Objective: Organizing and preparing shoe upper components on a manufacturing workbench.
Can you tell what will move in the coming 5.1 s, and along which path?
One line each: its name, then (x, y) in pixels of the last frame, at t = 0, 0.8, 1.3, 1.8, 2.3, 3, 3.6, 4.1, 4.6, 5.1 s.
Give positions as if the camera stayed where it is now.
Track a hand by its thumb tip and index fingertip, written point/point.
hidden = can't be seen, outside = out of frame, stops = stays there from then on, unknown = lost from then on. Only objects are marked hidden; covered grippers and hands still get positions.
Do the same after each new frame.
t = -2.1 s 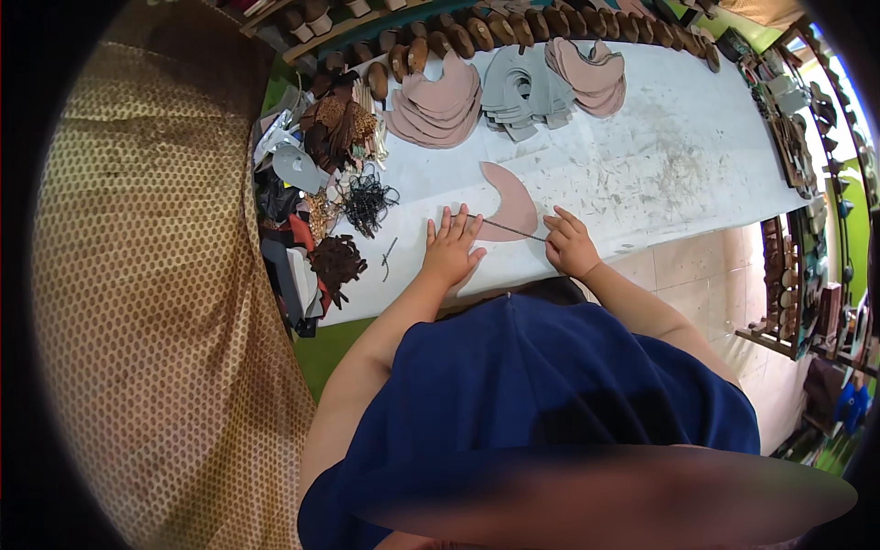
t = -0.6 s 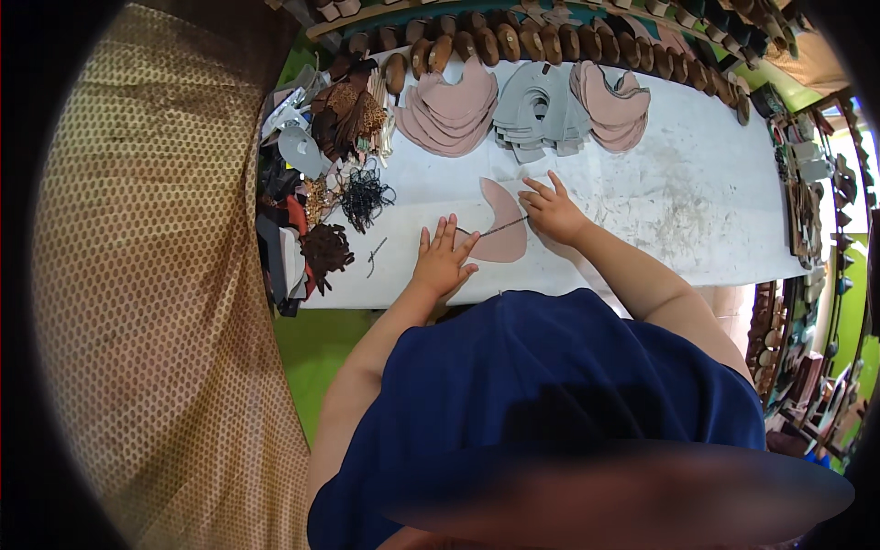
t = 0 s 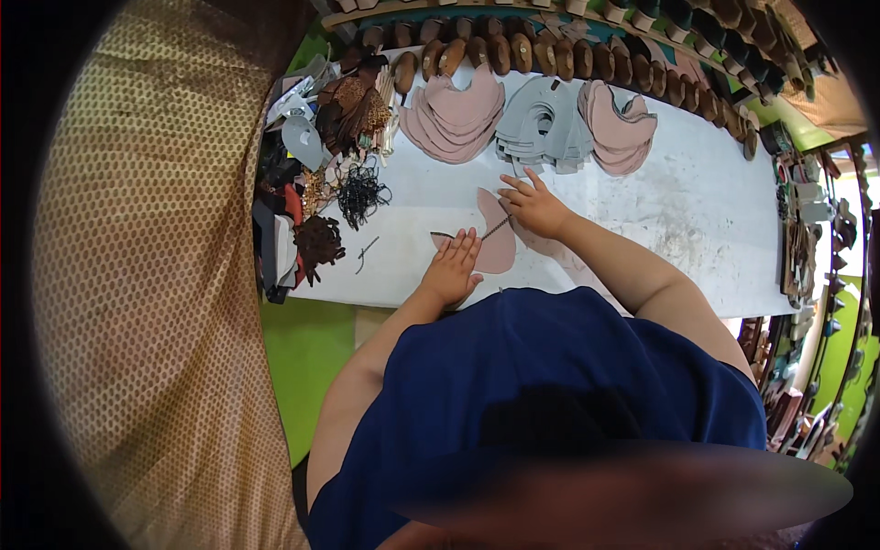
pink U-shaped shoe upper: (498, 252) (498, 252) (490, 253) (460, 271) (477, 269) stops
thin black strip: (481, 238) (481, 239) (473, 244) (447, 262) (463, 260) (465, 255) (470, 250) stops
left hand: (480, 278)/(476, 239) (466, 275)/(470, 250) (457, 260)/(456, 259) (422, 269)/(425, 248) (459, 296)/(464, 254) (458, 280)/(466, 250) (471, 288)/(474, 251) (468, 283)/(474, 249) (465, 265)/(475, 235) (463, 262)/(477, 233)
right hand: (517, 214)/(507, 204) (519, 249)/(511, 240) (508, 269)/(505, 262) (479, 267)/(481, 262) (509, 251)/(510, 247) (498, 235)/(495, 227) (489, 229)/(480, 218) (483, 224)/(473, 213) (484, 227)/(478, 216) (490, 228)/(489, 223)

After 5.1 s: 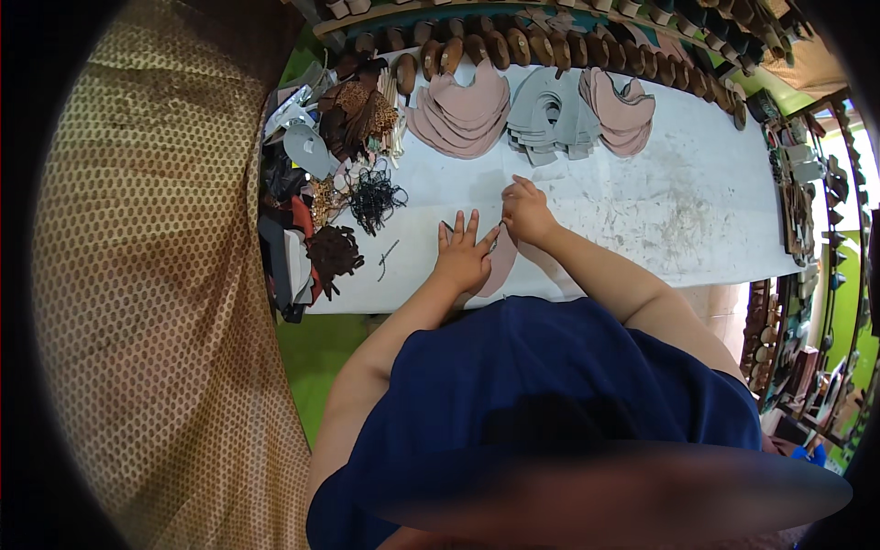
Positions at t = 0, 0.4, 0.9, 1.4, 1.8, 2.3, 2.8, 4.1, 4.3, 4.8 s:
pink U-shaped shoe upper: (499, 267) (499, 267) (499, 267) (499, 267) (499, 267) (499, 267) (488, 259) (621, 110) stops
thin black strip: (495, 239) (473, 252) (473, 252) (473, 252) (473, 252) (475, 253) (476, 254) (607, 110) (625, 89) (625, 89)
left hand: (486, 258)/(496, 228) (486, 262)/(489, 227) (430, 273)/(411, 238) (437, 278)/(429, 243) (436, 274)/(429, 241) unknown
right hand: (509, 222)/(507, 216) (520, 196)/(521, 190) (507, 254)/(505, 212) (494, 281)/(488, 240) (475, 280)/(469, 241) (449, 256)/(447, 216) (489, 295)/(478, 271) (612, 107)/(607, 94) (527, 123)/(520, 108) (476, 127)/(474, 125)

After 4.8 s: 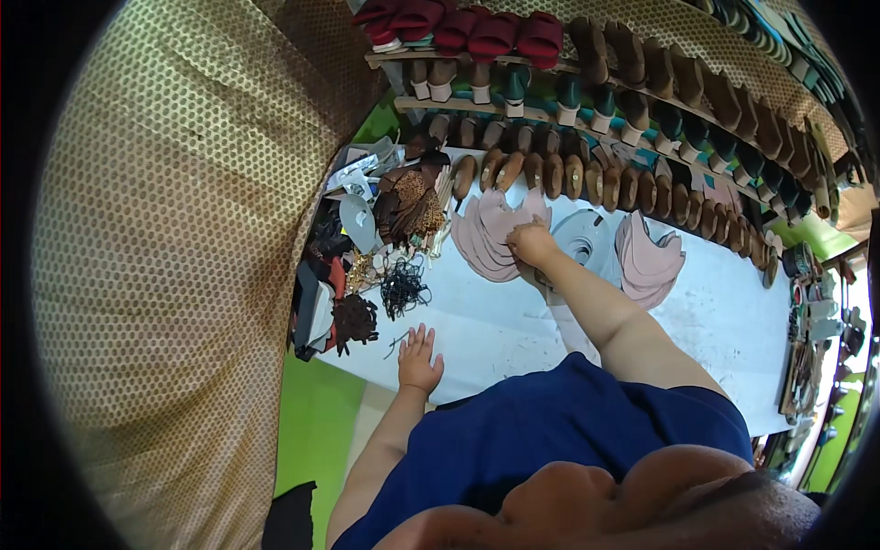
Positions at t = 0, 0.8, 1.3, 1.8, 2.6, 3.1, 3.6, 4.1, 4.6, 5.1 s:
pink U-shaped shoe upper: (507, 223) (496, 185) (484, 195) (473, 214) (505, 348) (505, 348) (505, 348) (507, 348) (505, 343) (506, 340)
pink U-shaped shoe upper: hidden (499, 222) (486, 241) (485, 247) (485, 247) (492, 226) (501, 231) (507, 226) stops
right hand: (513, 247)/(512, 245) (505, 181)/(503, 174) (504, 183)/(501, 176) (485, 212)/(480, 200) (520, 295)/(514, 276) (523, 208)/(523, 203) (509, 231)/(509, 227) (520, 332)/(511, 302) (525, 369)/(524, 342) (511, 349)/(520, 326)

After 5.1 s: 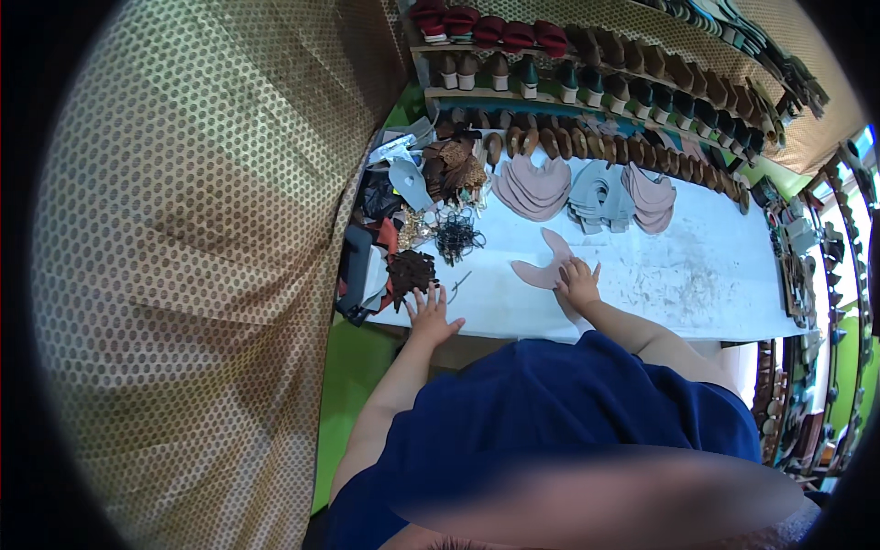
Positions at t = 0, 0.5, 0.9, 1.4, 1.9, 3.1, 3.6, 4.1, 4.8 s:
thin black strip: hidden hidden (478, 243) (478, 232) hidden (555, 266) stops
left hand: (464, 322)/(440, 286) (460, 329)/(442, 289) (460, 330)/(444, 290) (461, 329)/(445, 289) (460, 328)/(442, 289) (508, 286)/(493, 258) (509, 288)/(508, 268) (517, 303)/(518, 272) (523, 295)/(513, 266)
right hand: (555, 286)/(559, 264) (485, 256)/(485, 251) (482, 249)/(480, 247) (479, 227)/(480, 226) (556, 165)/(556, 164) (512, 266)/(510, 257) (517, 268)/(513, 261) (584, 274)/(583, 268) (589, 277)/(589, 275)

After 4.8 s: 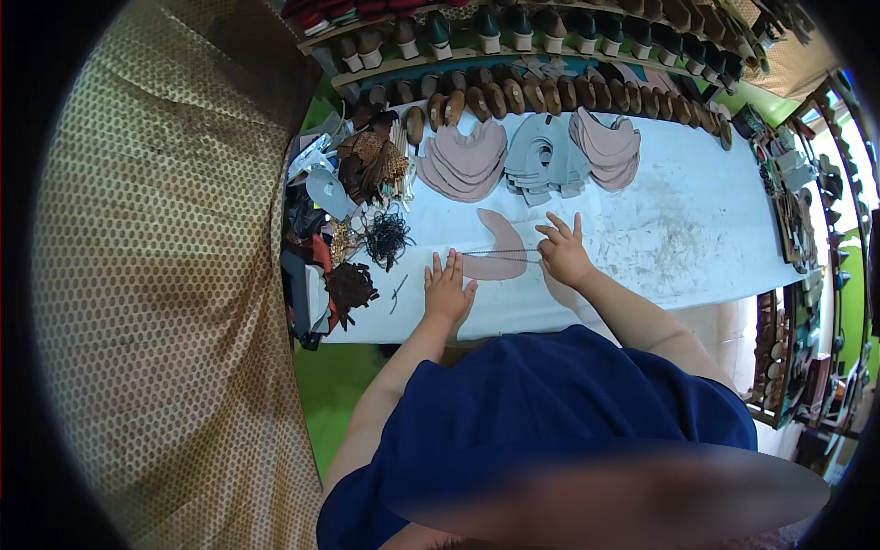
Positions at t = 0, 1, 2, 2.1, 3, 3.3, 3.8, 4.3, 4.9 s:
left hand: (474, 283)/(458, 253) (478, 279)/(463, 250) (487, 287)/(477, 255) (487, 287)/(479, 256) (486, 289)/(483, 261) (493, 288)/(483, 254) (499, 289)/(490, 254) (497, 287)/(491, 252) (478, 281)/(464, 251)
right hand: (544, 254)/(544, 251) (543, 269)/(542, 262) (542, 273)/(540, 264) (542, 268)/(539, 260) (520, 223)/(512, 214) (521, 224)/(512, 214) (508, 218)/(503, 213) (515, 220)/(509, 211) (530, 274)/(523, 269)

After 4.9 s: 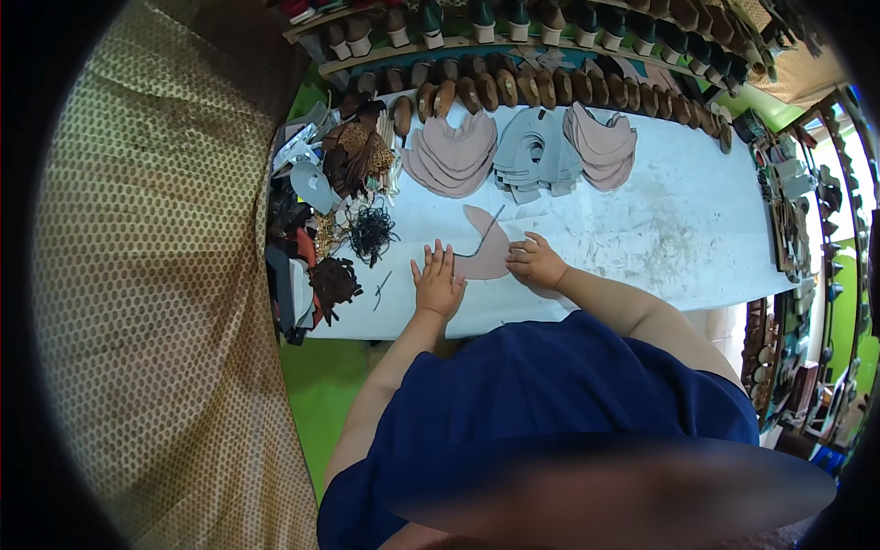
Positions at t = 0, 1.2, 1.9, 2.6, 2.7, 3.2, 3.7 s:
pink U-shaped shoe upper: (491, 261) (487, 290) (494, 289) stops
thin black strip: (476, 252) (480, 274) (490, 271) (491, 267) (491, 267) (496, 264) (494, 256)
left hand: (463, 278)/(450, 246) (477, 296)/(463, 261) (491, 304)/(484, 265) (491, 303)/(486, 267) stops
right hand: (516, 272)/(509, 267) (522, 255)/(520, 250) (522, 255)/(520, 249) (518, 245)/(517, 237) (517, 244)/(516, 236) (518, 249)/(515, 240) (502, 235)/(501, 229)

